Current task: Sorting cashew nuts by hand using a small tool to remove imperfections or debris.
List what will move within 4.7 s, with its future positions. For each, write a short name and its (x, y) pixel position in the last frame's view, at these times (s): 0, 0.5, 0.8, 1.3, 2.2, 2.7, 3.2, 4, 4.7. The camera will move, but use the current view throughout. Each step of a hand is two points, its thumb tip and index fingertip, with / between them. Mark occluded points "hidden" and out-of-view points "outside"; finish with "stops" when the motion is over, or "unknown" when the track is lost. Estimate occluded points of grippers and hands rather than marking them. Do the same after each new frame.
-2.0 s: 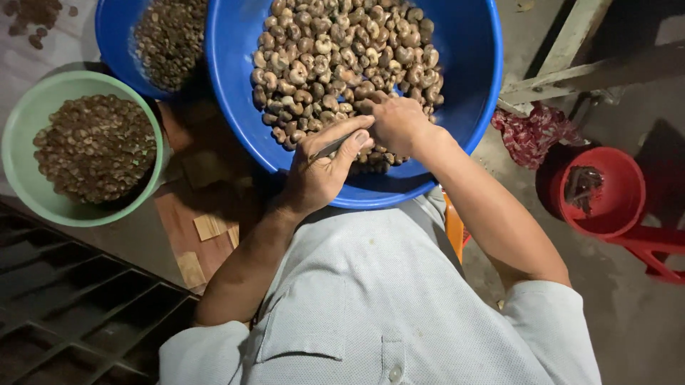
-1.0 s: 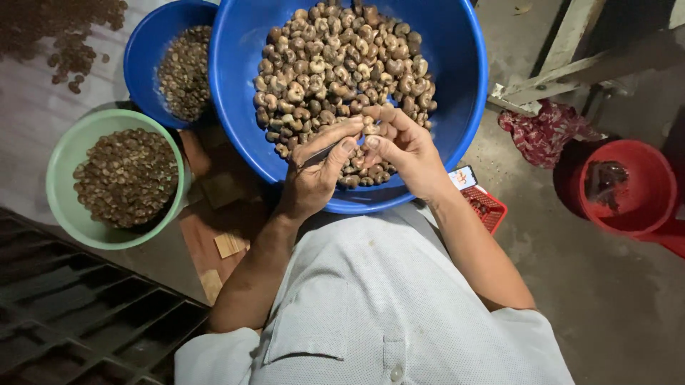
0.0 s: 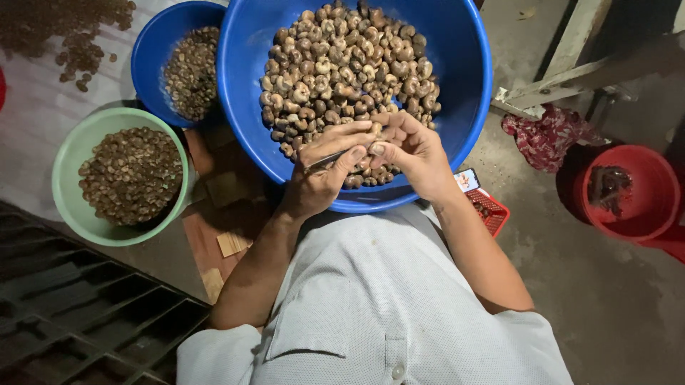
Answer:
small metal knife: (327, 160) (330, 164) (329, 161) (331, 157) (327, 164) (327, 159) (325, 151) (320, 143) (316, 144)
cashew nut: (377, 128) (382, 131) (377, 128) (377, 135) (383, 133) (391, 131) hidden hidden hidden
left hand: (363, 145)/(373, 133) (365, 151)/(377, 138) (364, 149)/(373, 135) (362, 144)/(373, 131) (365, 149)/(376, 135) (361, 147)/(372, 133) (357, 139)/(375, 137) (348, 131)/(356, 118) (338, 133)/(347, 117)
right hand: (375, 147)/(372, 120) (386, 145)/(373, 119) (381, 144)/(372, 118) (370, 146)/(369, 121) (385, 142)/(370, 124) (394, 141)/(383, 125) (497, 163)/(499, 160) (504, 124)/(508, 111) (372, 117)/(345, 91)

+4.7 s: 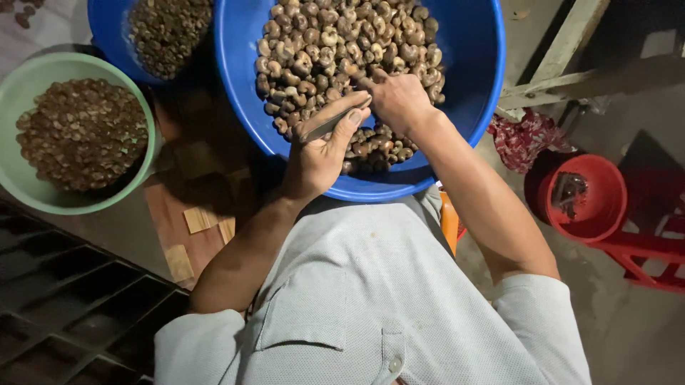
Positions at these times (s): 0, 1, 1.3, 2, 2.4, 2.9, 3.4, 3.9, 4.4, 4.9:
small metal knife: (329, 124) (337, 140) (342, 143) (336, 142) (338, 142) (342, 137) stops
left hand: (356, 114)/(366, 98) (377, 128)/(388, 113) (382, 133)/(391, 117) (377, 134)/(387, 122) (378, 133)/(388, 119) (378, 128)/(389, 112) (379, 127)/(387, 111) (382, 129)/(391, 114) (386, 129)/(395, 115) (379, 125)/(390, 112)
right hand: (376, 100)/(351, 67) (397, 120)/(383, 99) (400, 127)/(385, 103) (401, 130)/(389, 103) (394, 131)/(388, 105) (389, 132)/(384, 106) (403, 127)/(389, 103) (388, 132)/(391, 105) (392, 126)/(397, 97) (385, 132)/(400, 98)

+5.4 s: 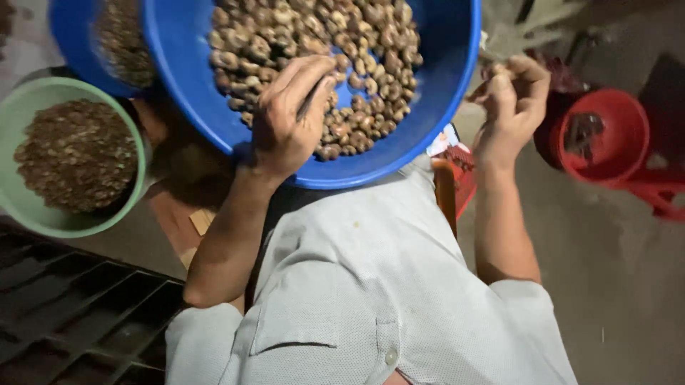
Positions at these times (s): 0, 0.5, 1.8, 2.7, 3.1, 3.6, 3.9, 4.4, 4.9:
small metal knife: (308, 99) (322, 121) (315, 117) (316, 125) (313, 131) (303, 126) stops
left hand: (329, 81)/(337, 66) (335, 88)/(335, 69) (334, 90)/(331, 66) (352, 116)/(362, 95) (348, 119)/(361, 97) (342, 116)/(356, 98) (346, 121)/(360, 101) (341, 113)/(356, 96) (342, 110)/(355, 94)
right hand: (494, 76)/(507, 67) (457, 166)/(460, 171) (363, 67)/(360, 58) (349, 112)/(347, 91) (358, 104)/(354, 73) (357, 110)/(350, 82) (361, 108)/(345, 77) (356, 109)/(348, 78) (359, 108)/(353, 88)

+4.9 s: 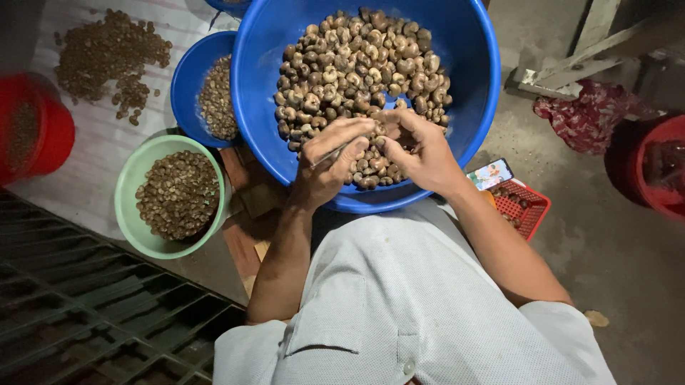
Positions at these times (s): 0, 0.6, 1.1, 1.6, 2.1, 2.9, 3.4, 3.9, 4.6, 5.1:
small metal knife: (334, 153) (333, 154) (339, 157) (330, 157) (336, 152) (337, 148) (330, 144) (323, 142) (335, 154) (332, 154)
left hand: (364, 139)/(375, 126) (363, 141)/(374, 125) (369, 145)/(378, 129) (363, 148)/(375, 133) (360, 134)/(368, 124) (361, 131)/(364, 119) (348, 128)/(352, 116) (341, 125)/(345, 113) (367, 143)/(374, 128) (364, 139)/(373, 125)
right hand: (384, 139)/(378, 123) (382, 137)/(374, 119) (381, 137)/(370, 127) (385, 139)/(372, 137) (493, 114)/(499, 110) (547, 131)/(552, 133) (374, 114)/(372, 103) (362, 117)/(367, 108) (376, 142)/(376, 122) (380, 134)/(375, 116)

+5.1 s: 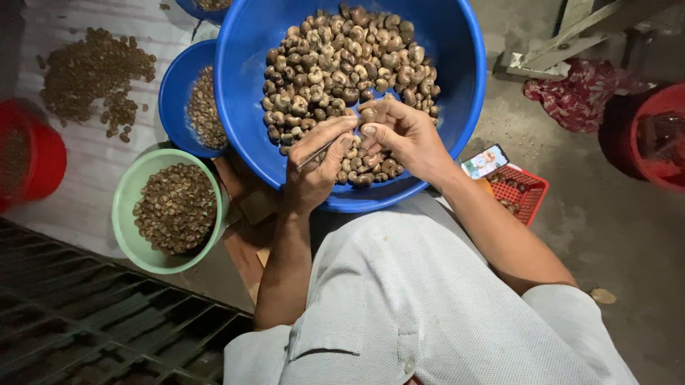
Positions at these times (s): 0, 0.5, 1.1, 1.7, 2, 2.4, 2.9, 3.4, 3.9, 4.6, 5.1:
cashew nut: (367, 115) (363, 121) (362, 124) (365, 123) (365, 122) (365, 121) (361, 122) (364, 119) (365, 121) (404, 100) hidden
right hand: (365, 129)/(359, 111) (365, 133)/(359, 114) (360, 135)/(358, 115) (362, 136)/(355, 112) (365, 132)/(355, 108) (369, 129)/(357, 107) (367, 133)/(354, 108) (373, 125)/(355, 113) (368, 134)/(356, 114) (412, 104)/(414, 91) (502, 189)/(500, 196)

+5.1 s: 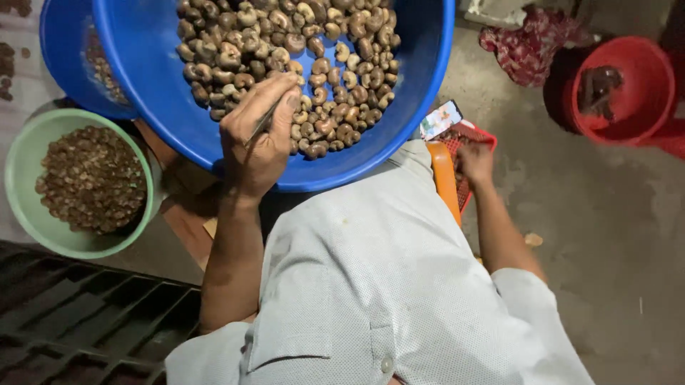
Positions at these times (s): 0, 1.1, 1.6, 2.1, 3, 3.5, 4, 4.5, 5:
small metal knife: (262, 124) (246, 124) (221, 129) (240, 136) (245, 130) (235, 127) (238, 142) (248, 134) (249, 139)
cashew nut: hidden hidden (311, 48) (306, 83) (304, 96) (298, 99) (310, 99) (304, 107) (313, 94)
left hand: (294, 95)/(297, 81) (265, 96)/(269, 76) (246, 98)/(253, 78) (279, 111)/(286, 91) (281, 111)/(290, 96) (276, 107)/(288, 94) (280, 121)/(293, 105) (286, 111)/(296, 97) (291, 117)/(299, 100)
right hand: (459, 149)/(458, 156) (328, 72)/(321, 65) (321, 54)/(308, 41) (329, 84)/(311, 77) (318, 103)/(308, 86) (312, 103)/(304, 99) (325, 97)/(308, 91) (311, 108)/(305, 109) (322, 101)/(313, 78)

